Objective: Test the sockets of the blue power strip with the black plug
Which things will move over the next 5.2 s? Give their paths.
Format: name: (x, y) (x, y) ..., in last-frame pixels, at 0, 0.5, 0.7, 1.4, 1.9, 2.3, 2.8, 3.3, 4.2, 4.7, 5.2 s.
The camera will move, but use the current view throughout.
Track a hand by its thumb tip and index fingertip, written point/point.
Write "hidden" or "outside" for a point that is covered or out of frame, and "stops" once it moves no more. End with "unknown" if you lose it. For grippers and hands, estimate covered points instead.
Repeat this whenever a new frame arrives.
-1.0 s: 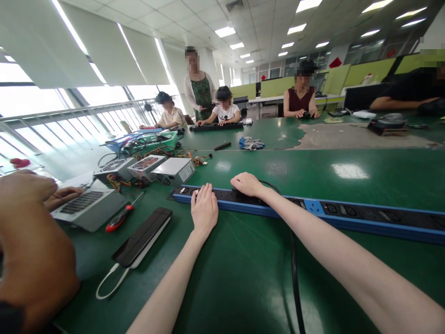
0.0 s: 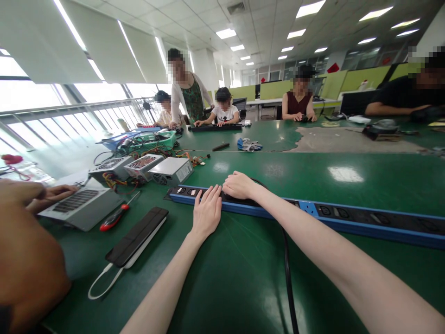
black plug with cable: (230, 194) (231, 195) (231, 195) (229, 190) (268, 168) (295, 192) (281, 194) (273, 199) (270, 200) (271, 197) (264, 200)
left hand: (220, 199)/(224, 187) (222, 199)/(225, 187) (221, 199)/(225, 187) (221, 199)/(224, 187) (225, 202)/(228, 187) (249, 214)/(258, 198) (249, 215)/(260, 199) (248, 215)/(258, 199) (243, 217)/(256, 200) (241, 220)/(255, 200) (240, 220)/(255, 200)
right hand: (223, 189)/(229, 191) (223, 190)/(229, 192) (223, 190)/(228, 192) (222, 176)/(227, 181) (259, 166)/(270, 172) (295, 185)/(292, 199) (276, 189)/(278, 192) (272, 195)/(273, 196) (269, 192)/(269, 190) (267, 192)/(272, 193) (263, 196)/(265, 195)

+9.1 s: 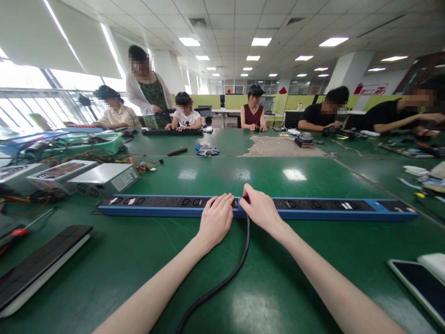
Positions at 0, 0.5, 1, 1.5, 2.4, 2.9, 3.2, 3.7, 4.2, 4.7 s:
black plug with cable: (247, 200) (293, 199) (287, 201) (285, 202) (317, 189) (319, 202) (321, 198) (337, 171) (311, 198) (306, 199)
right hand: (245, 196)/(245, 195) (290, 196)/(294, 197) (284, 199)/(286, 200) (283, 201)/(282, 201) (318, 187)/(316, 186) (330, 203)/(317, 197) (322, 204)/(323, 198) (340, 158)/(330, 175) (306, 188)/(312, 199) (298, 191)/(303, 200)

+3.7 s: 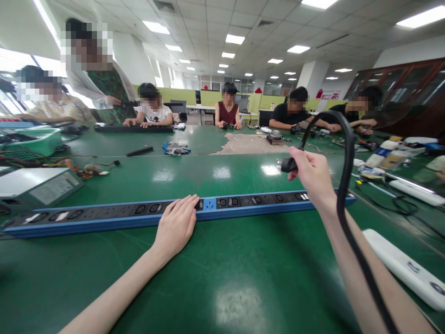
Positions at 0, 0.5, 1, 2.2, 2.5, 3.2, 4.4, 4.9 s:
black plug with cable: (289, 165) (273, 193) (269, 193) (268, 194) (268, 190) (272, 181) (304, 186) (306, 165)
right hand: (289, 153)/(285, 170) (268, 183)/(274, 194) (262, 187)/(267, 194) (263, 187)/(267, 194) (261, 190)/(269, 194) (269, 176)/(271, 184) (298, 178)/(301, 181) (310, 166)/(307, 163)

